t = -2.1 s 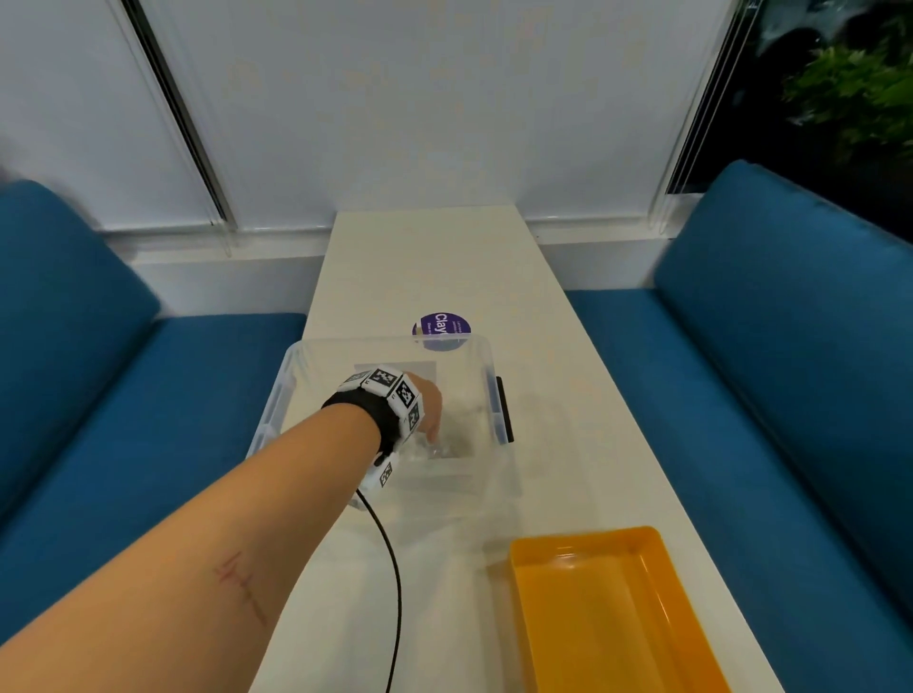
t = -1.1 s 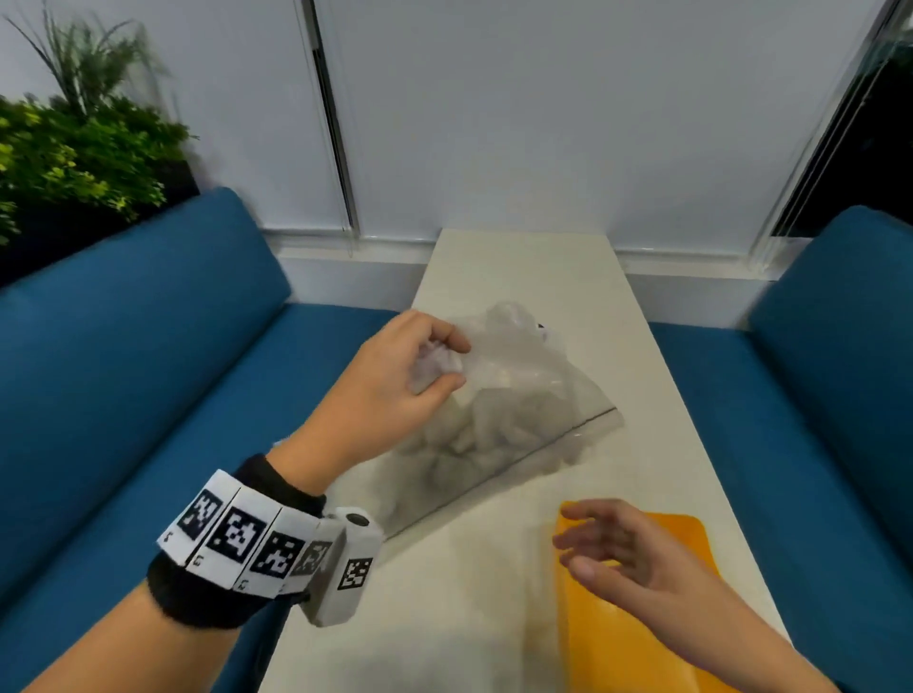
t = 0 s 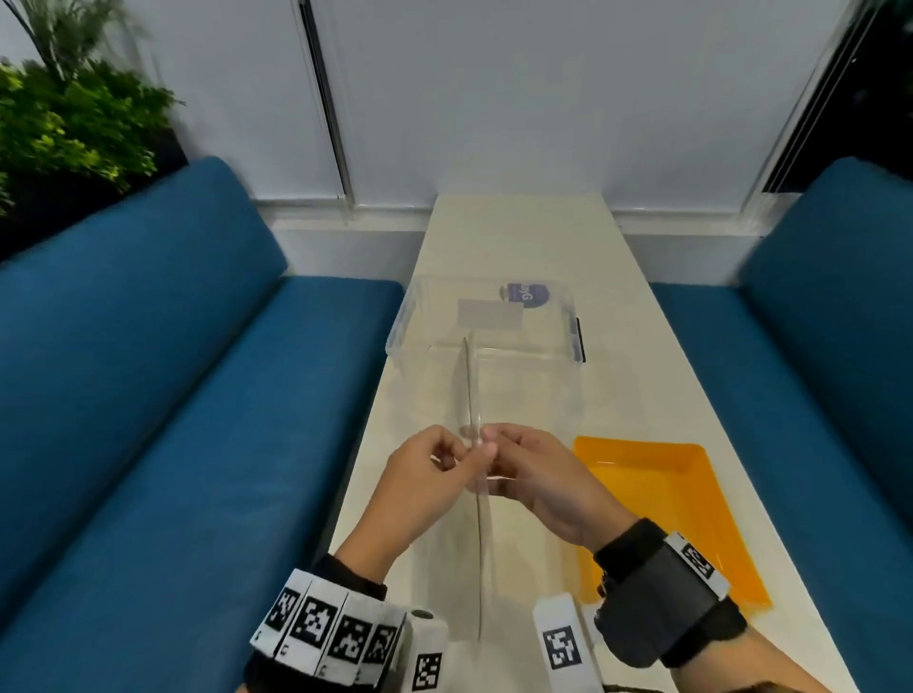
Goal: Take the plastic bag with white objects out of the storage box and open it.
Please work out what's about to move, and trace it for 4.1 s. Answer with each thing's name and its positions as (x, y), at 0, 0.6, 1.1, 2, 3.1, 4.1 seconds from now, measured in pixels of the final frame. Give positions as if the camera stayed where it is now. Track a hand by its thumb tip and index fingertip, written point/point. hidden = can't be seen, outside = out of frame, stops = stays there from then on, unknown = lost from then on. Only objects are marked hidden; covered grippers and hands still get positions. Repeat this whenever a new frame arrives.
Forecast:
clear plastic zip bag: (465, 507) (462, 518) (471, 503) (462, 503) (447, 512) (490, 478)
left hand: (493, 439)/(472, 461) (462, 468)/(467, 484) (467, 459)/(468, 480) (378, 462)/(370, 486) (392, 426)/(394, 396) (413, 447)/(426, 462)
right hand: (479, 427)/(456, 443) (478, 456)/(472, 471) (483, 450)/(481, 470) (550, 445)/(565, 457) (502, 529)/(521, 536) (561, 440)/(548, 428)

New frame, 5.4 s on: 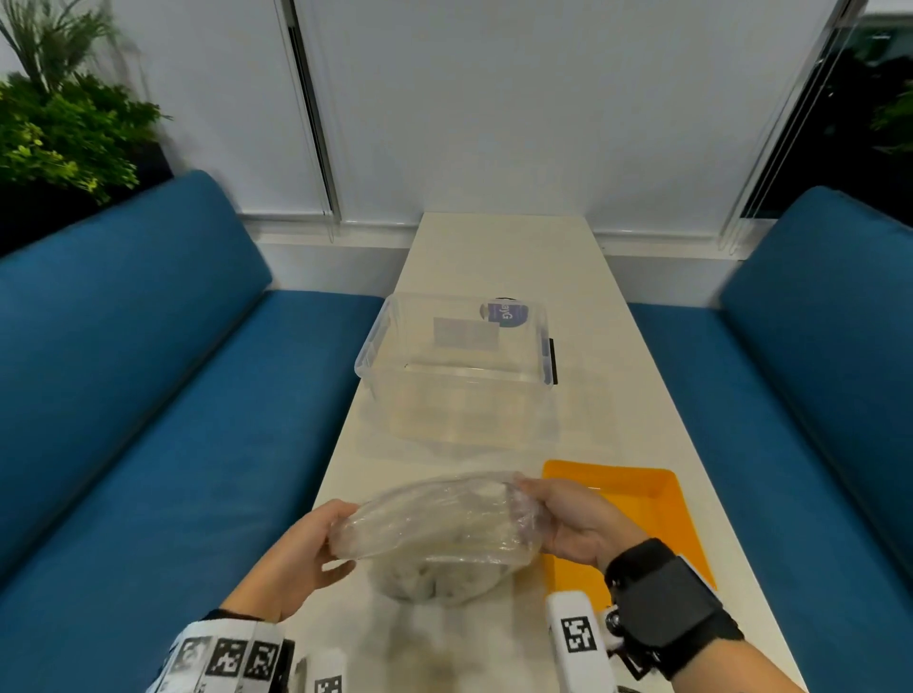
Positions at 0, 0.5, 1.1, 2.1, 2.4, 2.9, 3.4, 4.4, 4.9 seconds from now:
clear plastic zip bag: (442, 540) (455, 541) (444, 523) (436, 529) (438, 538) (436, 528) (438, 539) (412, 548) (424, 557)
left hand: (360, 513)/(369, 522) (428, 547)/(411, 484) (383, 488)/(402, 492) (385, 526)/(364, 474) (361, 539)/(354, 487) (348, 536)/(392, 550) (386, 568)/(393, 485) (361, 526)/(378, 552) (386, 574)/(397, 526)
right hand: (507, 481)/(487, 486) (516, 483)/(519, 482) (506, 494)/(509, 503) (493, 494)/(506, 477) (517, 488)/(526, 493) (512, 508)/(485, 501) (511, 520)/(504, 475) (480, 529)/(479, 518) (491, 588)/(467, 491)

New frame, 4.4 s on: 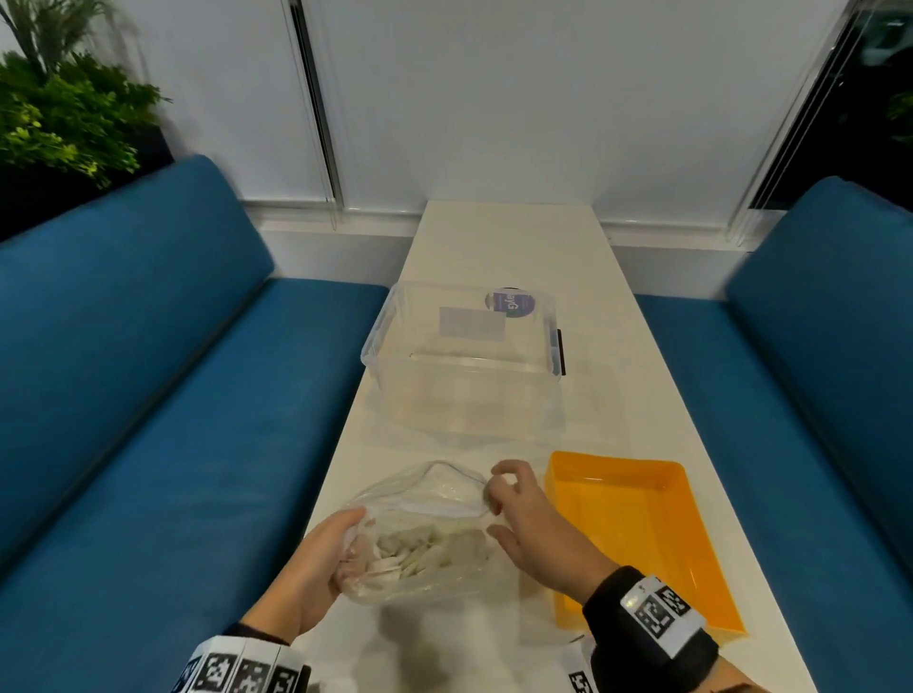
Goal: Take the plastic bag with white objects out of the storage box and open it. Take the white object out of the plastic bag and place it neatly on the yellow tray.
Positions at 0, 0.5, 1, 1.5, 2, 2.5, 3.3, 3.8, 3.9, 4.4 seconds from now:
clear plastic zip bag: (421, 537) (431, 546) (424, 548) (438, 555) (430, 556) (440, 553) (430, 554) stops
bunch of white sachets: hidden hidden hidden hidden hidden (426, 522) (421, 521) (419, 564) (420, 565) (463, 567)
small white sachet: hidden hidden hidden hidden hidden hidden hidden (456, 512) (467, 517) (617, 488)
left hand: (369, 515)/(386, 541) (394, 563)/(405, 516) (423, 601)/(388, 485) (435, 563)/(431, 526) (456, 576)/(460, 551) (432, 523)/(421, 517) (407, 487)/(454, 501) (427, 528)/(451, 533) (427, 530)/(442, 539) (463, 526)/(484, 543)
right hand: (489, 519)/(488, 509) (499, 577)/(475, 482) (460, 605)/(468, 477) (462, 554)/(464, 495) (486, 560)/(476, 525) (487, 544)/(482, 512) (452, 488)/(441, 493) (472, 504)/(453, 512) (485, 504)/(466, 513) (624, 470)/(623, 489)

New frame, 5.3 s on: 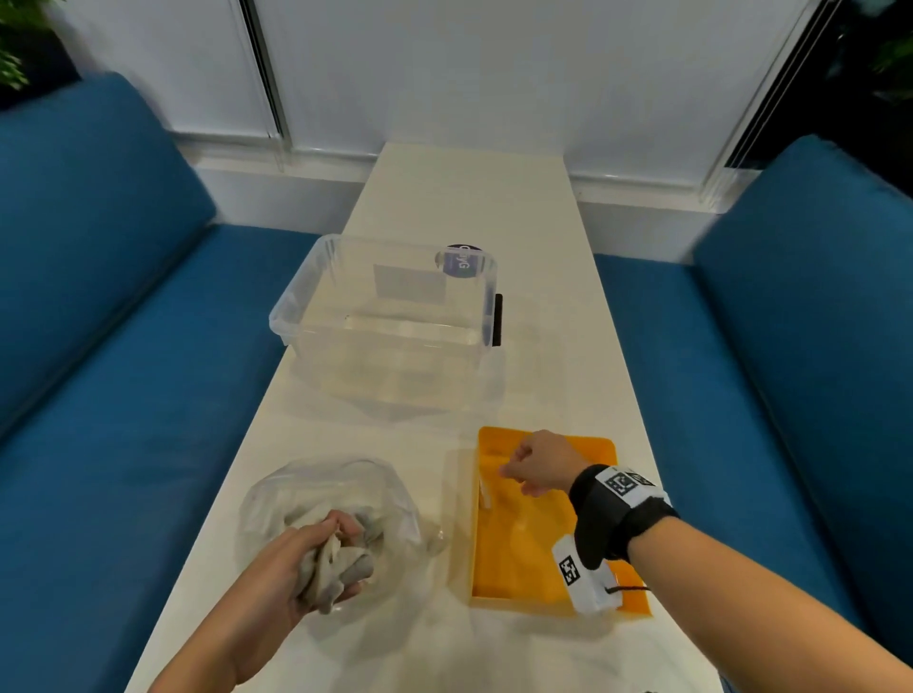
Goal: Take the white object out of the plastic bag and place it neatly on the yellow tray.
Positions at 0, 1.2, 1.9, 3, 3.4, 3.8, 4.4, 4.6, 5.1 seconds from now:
bunch of white sachets: (332, 569) (327, 565) (322, 565) (323, 566) (337, 570) (378, 570) (365, 563) (370, 502) (392, 472)
small white sachet: (486, 492) (490, 459) (488, 482) (494, 452) stops
small white sachet: hidden hidden hidden hidden hidden hidden (409, 466) (436, 491) (436, 476)
left hand: (334, 520)/(359, 541) (332, 522)/(354, 548) (328, 520)/(349, 546) (328, 517)/(350, 543) (342, 518)/(365, 547) (396, 519)/(412, 553) (409, 508)/(398, 546) (413, 464)/(420, 464) (437, 453)/(430, 459)
right hand: (498, 470)/(510, 469) (484, 468)/(495, 462) (486, 478)/(509, 483) (500, 466)/(498, 468) (507, 469)/(512, 473) (412, 452)/(412, 520) (429, 453)/(412, 446) (439, 479)/(426, 442) (441, 468)/(439, 464)

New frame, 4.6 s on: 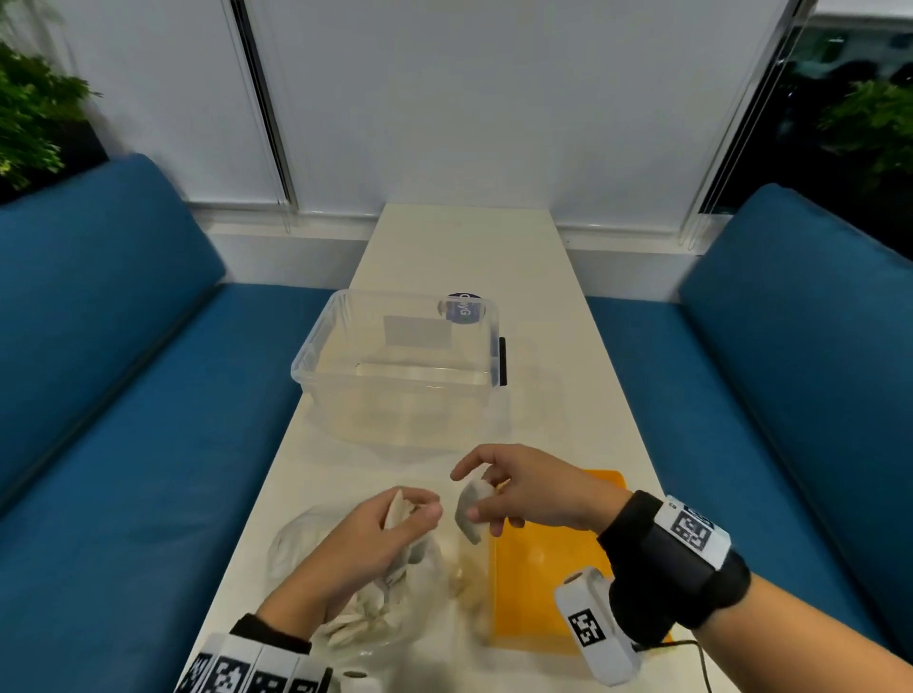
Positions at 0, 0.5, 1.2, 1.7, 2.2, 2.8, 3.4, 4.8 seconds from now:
bunch of white sachets: (399, 536) (418, 506) (325, 546) (325, 564) (356, 560) (416, 536) (419, 530) (398, 549)
small white sachet: (471, 510) (466, 497) (552, 485) (542, 489) stops
small white sachet: hidden hidden hidden hidden hidden (444, 527) (461, 512) (571, 493)
left hand: (438, 497)/(443, 498) (459, 486)/(452, 492) (366, 524)/(372, 533) (365, 543)/(373, 560) (389, 536)/(393, 538) (434, 499)/(448, 498) (457, 524)/(457, 498) (424, 540)/(438, 537)
right hand: (462, 510)/(447, 477) (464, 499)/(461, 496) (554, 501)/(557, 497) (542, 498)/(549, 502) (559, 479)/(564, 481) (431, 544)/(437, 508) (467, 511)/(464, 512) (564, 483)/(560, 500)

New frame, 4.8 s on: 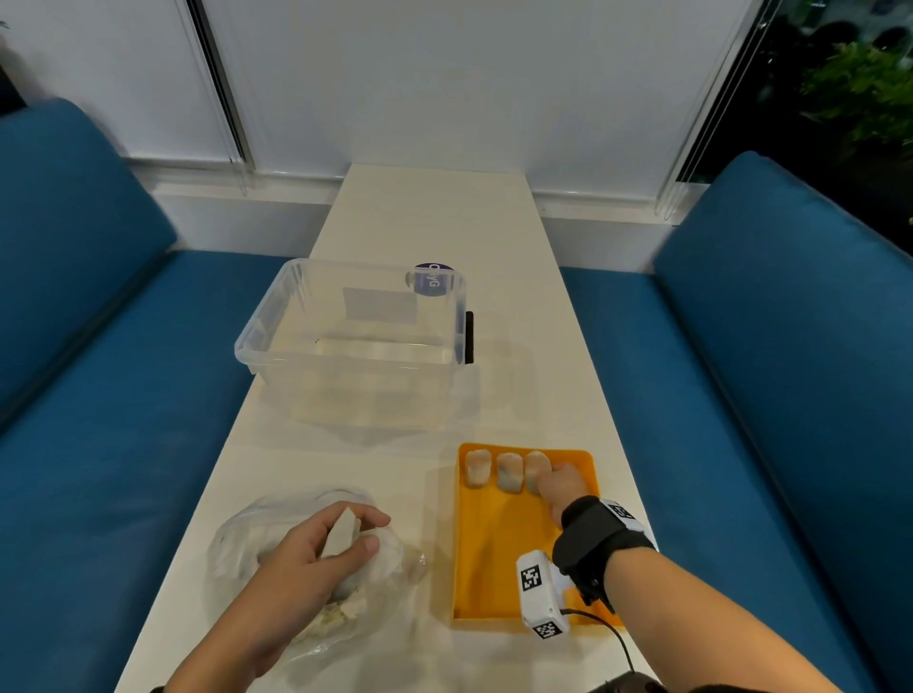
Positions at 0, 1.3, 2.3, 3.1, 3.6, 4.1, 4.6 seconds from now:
bunch of white sachets: (347, 547) (417, 533) (365, 569) (384, 557) (405, 530) (374, 520) hidden
small white sachet: hidden (460, 519) (573, 485) (563, 469) stops
small white sachet: hidden hidden hidden hidden (418, 535) (418, 508) (423, 511)
left hand: (376, 535)/(390, 532) (451, 525)/(446, 521) (396, 552)/(403, 553) (401, 514)/(423, 537) (417, 467)/(458, 509) (403, 495)/(413, 510) (411, 483)/(418, 496)
right hand: (531, 463)/(526, 480) (470, 496)/(471, 488) (565, 458)/(570, 459) (565, 445)/(572, 418) (420, 586)/(425, 521) (413, 520)/(423, 511) (427, 513)/(432, 506)

